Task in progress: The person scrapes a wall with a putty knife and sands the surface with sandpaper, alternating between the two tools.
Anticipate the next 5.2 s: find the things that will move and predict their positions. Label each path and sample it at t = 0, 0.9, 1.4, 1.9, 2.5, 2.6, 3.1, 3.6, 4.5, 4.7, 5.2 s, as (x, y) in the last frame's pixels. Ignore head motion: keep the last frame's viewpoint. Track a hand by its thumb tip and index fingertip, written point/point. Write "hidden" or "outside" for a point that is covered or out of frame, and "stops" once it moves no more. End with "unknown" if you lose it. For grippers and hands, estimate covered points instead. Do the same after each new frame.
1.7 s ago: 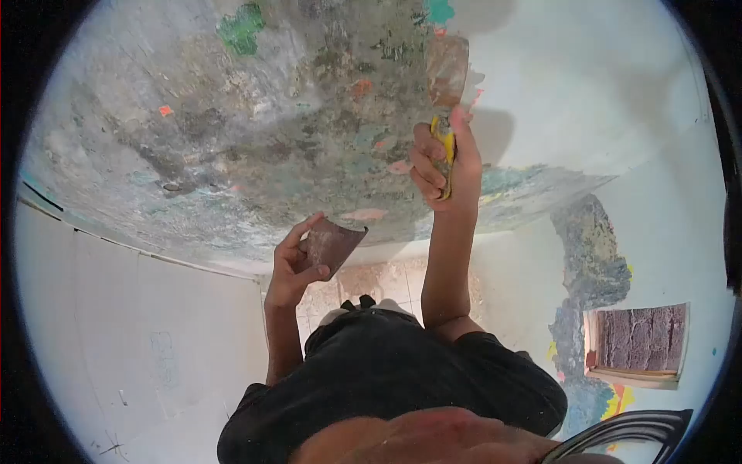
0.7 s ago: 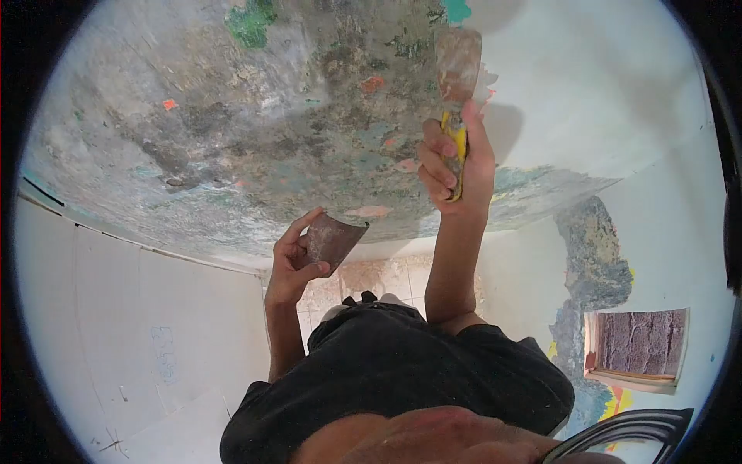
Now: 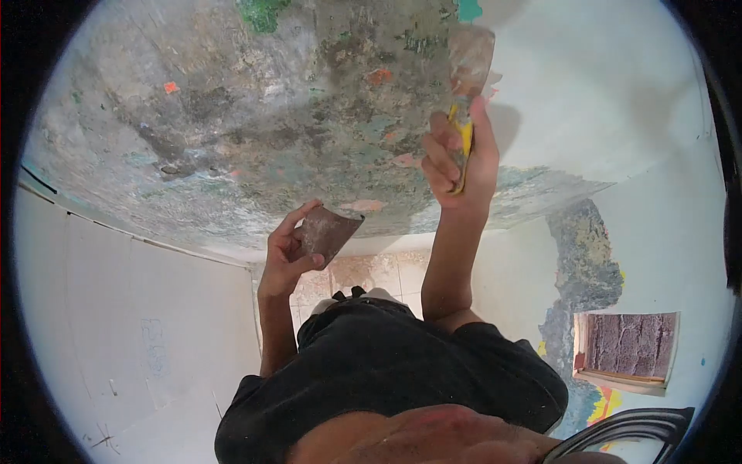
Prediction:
putty knife with yellow handle: (463, 101) (461, 87) (457, 99) (452, 102) (464, 81) (457, 95) (458, 98) (459, 94) (463, 88) (466, 92) (455, 102)
brown sandpaper piece: (328, 232) (315, 239) (319, 238) (322, 244) (311, 239) (310, 239) (306, 236) (303, 236) (308, 239) (309, 240) (315, 246)
left hand: (325, 259)/(312, 203) (313, 268)/(299, 211) (315, 264)/(302, 208) (318, 268)/(306, 209) (308, 268)/(294, 213) (306, 265)/(293, 209) (304, 261)/(291, 205) (302, 261)/(287, 205) (305, 268)/(292, 209) (306, 269)/(291, 209) (313, 275)/(297, 214)
right hand: (487, 98)/(461, 83) (482, 91)/(450, 81) (481, 97)/(454, 80) (474, 93)/(444, 77) (485, 89)/(458, 77) (483, 88)/(453, 77) (481, 93)/(455, 83) (481, 92)/(458, 76) (479, 90)/(457, 71) (483, 92)/(459, 77) (477, 96)/(445, 85)

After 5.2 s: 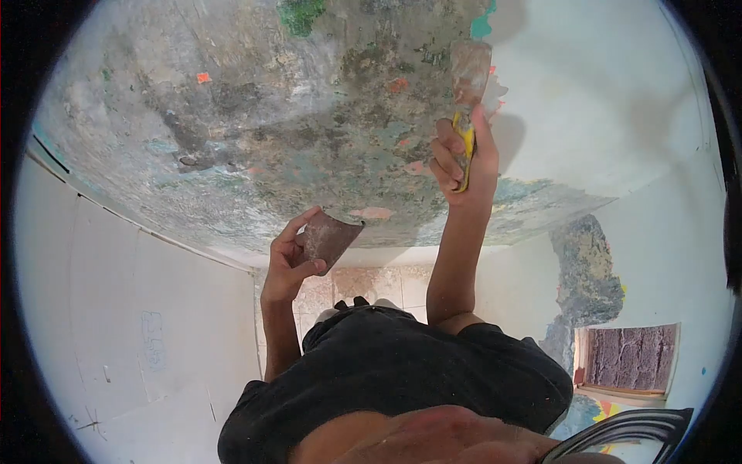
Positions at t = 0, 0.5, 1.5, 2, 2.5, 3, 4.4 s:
putty knife with yellow handle: (466, 109) (472, 106) (473, 101) (463, 101) (454, 153) (444, 130) (443, 125)
brown sandpaper piece: (329, 239) (329, 239) (329, 239) (341, 237) (332, 243) (336, 233) (347, 218)
left hand: (326, 266)/(314, 209) (327, 265)/(313, 208) (327, 264)/(314, 208) (337, 263)/(325, 206) (334, 266)/(320, 216) (338, 257)/(323, 209) (345, 243)/(336, 195)
right hand: (485, 104)/(457, 94) (492, 102)/(465, 90) (491, 98)/(465, 85) (482, 97)/(456, 93) (471, 155)/(447, 154) (462, 129)/(432, 131) (463, 122)/(431, 120)

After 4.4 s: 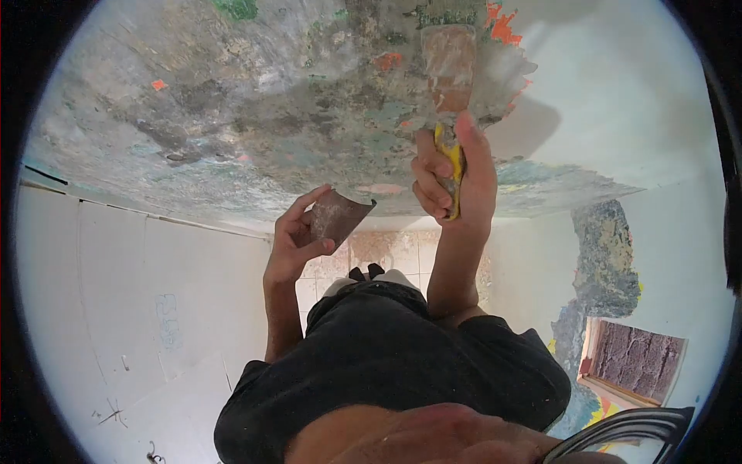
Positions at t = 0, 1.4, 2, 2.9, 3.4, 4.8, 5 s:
brown sandpaper piece: (337, 218) (328, 243) (322, 240) (317, 237) (315, 235) (295, 237) (299, 234)
left hand: (335, 248)/(325, 191) (326, 268)/(314, 206) (320, 270)/(307, 209) (315, 265)/(302, 206) (313, 267)/(302, 207) (294, 265)/(279, 206) (297, 262)/(285, 205)
right hand: (475, 113)/(430, 110) (475, 113)/(446, 127) (472, 99)/(435, 96) (463, 103)/(427, 100) (468, 100)/(428, 92) (482, 101)/(438, 93) (484, 97)/(439, 84)

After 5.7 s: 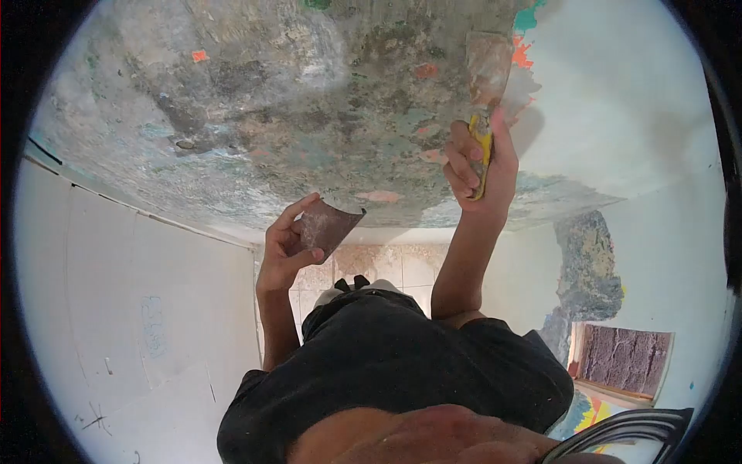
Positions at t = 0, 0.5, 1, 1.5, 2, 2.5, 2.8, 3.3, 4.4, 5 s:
putty knife with yellow handle: (482, 110) (483, 112) (481, 110) (476, 114) (481, 112) (482, 111) (495, 96) (467, 113) (414, 82) (480, 151)
brown sandpaper piece: (327, 227) (336, 227) (338, 227) (340, 224) (346, 217) (345, 216) (336, 210) (334, 210) (327, 219) (342, 216)
left hand: (324, 252)/(311, 194) (331, 255)/(321, 194) (332, 255)/(320, 195) (337, 254)/(323, 193) (343, 245)/(330, 185) (342, 243)/(330, 183) (332, 236)/(322, 178) (332, 238)/(321, 180) (327, 248)/(311, 190) (342, 243)/(329, 186)
right hand: (509, 106)/(478, 93) (510, 105)/(478, 102) (507, 107)/(475, 94) (499, 113)/(470, 98) (504, 111)/(478, 100) (505, 110)/(477, 96) (518, 99)/(491, 73) (490, 116)/(449, 114) (438, 81)/(398, 82) (502, 159)/(473, 131)

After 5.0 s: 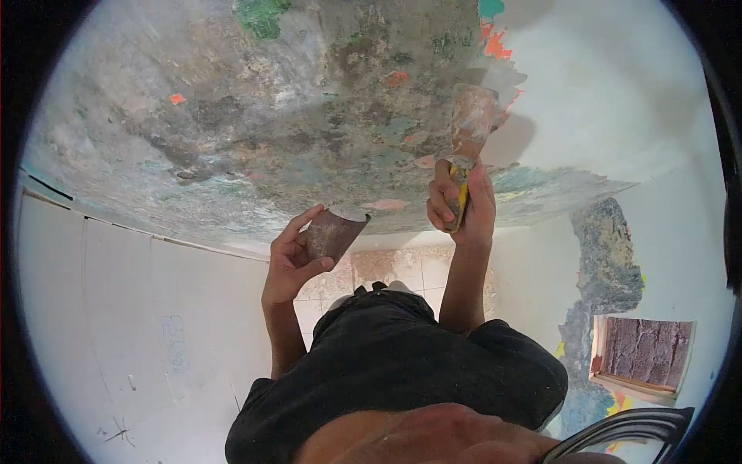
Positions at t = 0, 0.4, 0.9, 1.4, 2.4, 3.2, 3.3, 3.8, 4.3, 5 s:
putty knife with yellow handle: (464, 157) (456, 145) (434, 130) (441, 131) (439, 137) (444, 126) (439, 124) (434, 125) (438, 130) (432, 128)
brown sandpaper piece: (333, 235) (338, 239) (338, 237) (345, 230) (349, 234) (346, 237) stops
left hand: (334, 262)/(318, 206) (341, 266)/(323, 212) (341, 264)/(322, 212) (347, 256)/(331, 204) (351, 262)/(335, 209) stops
right hand: (488, 163)/(454, 136) (455, 155)/(442, 138) (430, 139)/(415, 130) (438, 137)/(424, 135) (432, 143)/(422, 143) (437, 133)/(433, 144) (434, 130)/(430, 141) (429, 131)/(419, 135) (431, 136)/(431, 151) (426, 136)/(412, 139)

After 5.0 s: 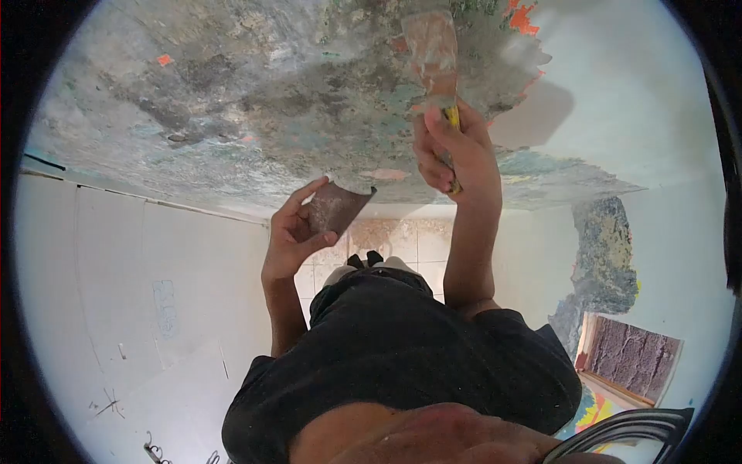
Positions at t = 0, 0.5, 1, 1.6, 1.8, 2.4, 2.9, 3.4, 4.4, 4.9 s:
putty knife with yellow handle: (442, 97) (441, 97) (475, 118) (471, 103) (471, 101) (470, 98) (473, 98) (469, 86) (468, 82) (486, 109)
brown sandpaper piece: (336, 209) (339, 210) (347, 223) (350, 229) (350, 230) (343, 230) (331, 233) (336, 228) (335, 223) (328, 222)
left hand: (337, 236)/(323, 179) (338, 237)/(326, 188) (341, 242)/(328, 226) (342, 249)/(330, 233) (343, 251)/(330, 234) (335, 247)/(323, 232) (324, 252)/(312, 236) (329, 251)/(317, 233) (329, 247)/(316, 229) (319, 243)/(309, 226)
right hand: (434, 106)/(418, 108) (432, 105)/(419, 107) (468, 121)/(460, 129) (476, 105)/(450, 72) (473, 102)/(450, 70) (473, 99)/(448, 68) (479, 98)/(451, 63) (476, 87)/(447, 53) (474, 83)/(442, 51) (485, 111)/(466, 80)

